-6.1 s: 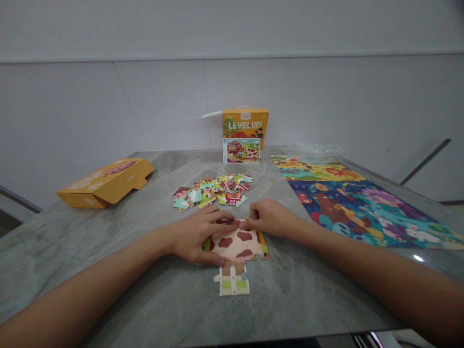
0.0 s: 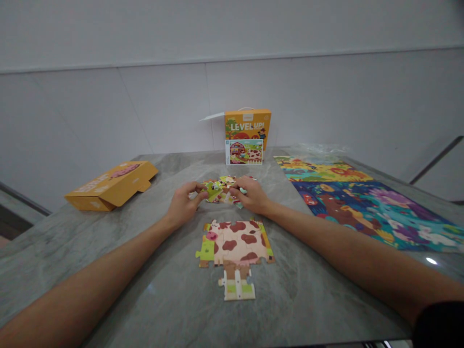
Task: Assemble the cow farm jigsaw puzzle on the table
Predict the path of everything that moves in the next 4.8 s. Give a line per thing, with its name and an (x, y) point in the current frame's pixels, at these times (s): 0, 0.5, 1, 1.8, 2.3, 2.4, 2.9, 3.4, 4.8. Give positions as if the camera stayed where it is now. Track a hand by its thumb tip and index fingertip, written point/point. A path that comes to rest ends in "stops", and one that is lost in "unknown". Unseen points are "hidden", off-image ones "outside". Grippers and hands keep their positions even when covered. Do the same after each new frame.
white fence puzzle piece: hidden hidden hidden hidden (235, 220) (238, 221) (237, 219) (237, 220) (204, 277)
left hand: (206, 194)/(206, 193) (203, 189)/(203, 189) (194, 192)/(193, 188) (215, 205)/(217, 189) (228, 216)/(229, 210) (228, 217)/(229, 212) (226, 220)/(227, 217) (226, 222)/(226, 218) (208, 267)/(203, 262)
right hand: (230, 190)/(232, 195) (240, 182)/(243, 182) (235, 190)/(239, 181) (240, 182)/(241, 184) (243, 222)/(243, 226) (249, 221)/(249, 228) (248, 213)/(249, 220) (248, 214)/(250, 223) (243, 244)/(236, 239)

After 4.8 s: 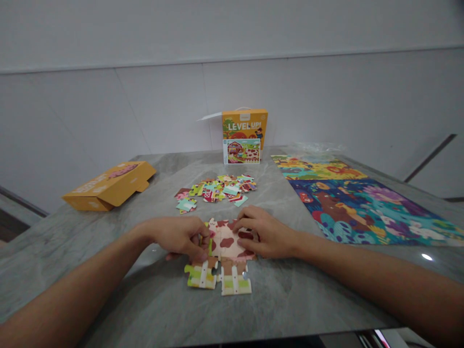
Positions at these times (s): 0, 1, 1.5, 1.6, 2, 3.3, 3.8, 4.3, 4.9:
left hand: (206, 264)/(200, 259) (205, 262)/(212, 262) (207, 263)/(210, 264) (206, 263)/(210, 264) (206, 264)/(209, 265) (207, 263)/(210, 267) (204, 261)/(205, 266) (198, 260)/(199, 264) (193, 210)/(189, 194)
right hand: (240, 241)/(233, 236) (240, 300)/(217, 278) (245, 323)/(219, 295) (246, 323)/(219, 295) (246, 322)/(220, 296) (246, 324)/(220, 297) (246, 287)/(230, 273) (250, 260)/(244, 262) (248, 255)/(239, 256)

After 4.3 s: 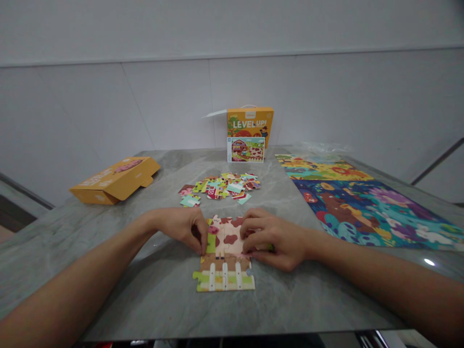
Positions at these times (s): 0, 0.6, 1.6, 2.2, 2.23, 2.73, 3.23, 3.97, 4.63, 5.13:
red barn puzzle piece: hidden hidden hidden hidden hidden hidden hidden (211, 194) (200, 186) (191, 190)
left hand: (202, 255)/(202, 259) (197, 206)/(193, 191) (201, 194)/(201, 190) (197, 190)/(197, 175) (196, 190)/(196, 175) (195, 193)/(192, 179) (213, 206)/(219, 196) (213, 200)/(211, 193) (196, 182)/(196, 182) (186, 186)/(186, 190)
right hand: (254, 257)/(248, 258) (252, 252)/(243, 253) (251, 252)/(242, 252) (251, 253)/(241, 251) (251, 253)/(241, 251) (248, 230)/(249, 234) (253, 214)/(253, 220) (252, 223)/(253, 225) (252, 221)/(252, 224) (251, 219)/(250, 222)

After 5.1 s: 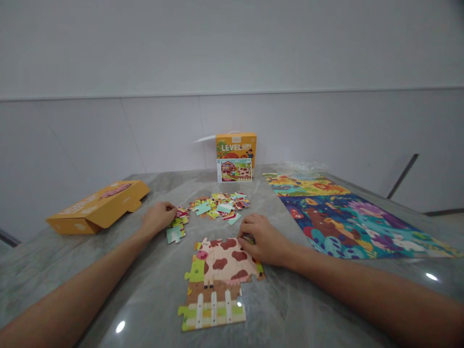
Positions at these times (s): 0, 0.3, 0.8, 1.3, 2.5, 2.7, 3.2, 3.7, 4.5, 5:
left hand: (176, 209)/(176, 213) (182, 207)/(181, 205) (196, 212)/(197, 205) (199, 218)/(199, 215) (204, 224)/(209, 208) (205, 227)/(213, 210) (207, 233)/(214, 217) (207, 233)/(215, 214) (198, 216)/(198, 202) (201, 218)/(202, 204)
right hand: (241, 240)/(240, 243) (241, 240)/(240, 243) (241, 239)/(239, 242) (240, 239)/(238, 241) (229, 212)/(225, 205) (230, 212)/(226, 208) (230, 213)/(230, 213) (232, 210)/(225, 203) (226, 214)/(224, 205) (226, 215)/(224, 210)

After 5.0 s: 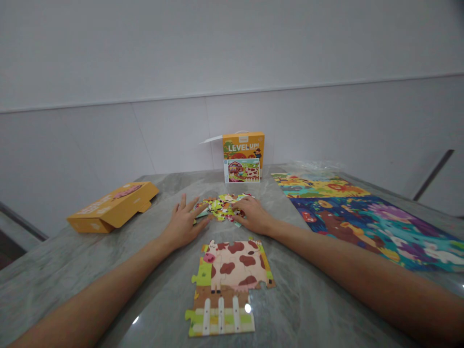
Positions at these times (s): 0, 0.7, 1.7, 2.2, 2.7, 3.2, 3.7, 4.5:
partly assembled cow puzzle: (235, 271) (235, 271) (235, 271) (235, 271) (235, 271) (237, 258) stops
white fence puzzle piece: (206, 315) (206, 315) (206, 315) (206, 315) (206, 315) (209, 291) (210, 285) (211, 286)
left hand: (208, 220)/(209, 206) (215, 239)/(225, 216) (221, 238)/(229, 217) (205, 213)/(203, 205) (217, 244)/(225, 219) (226, 277)/(242, 239) (222, 237)/(225, 212) (222, 243)/(229, 224)
right hand: (233, 217)/(232, 212) (231, 222)/(227, 208) (226, 227)/(224, 209) (239, 211)/(241, 205) (242, 209)/(241, 200) (247, 201)/(244, 198) (232, 211)/(231, 205) (243, 209)/(242, 202)

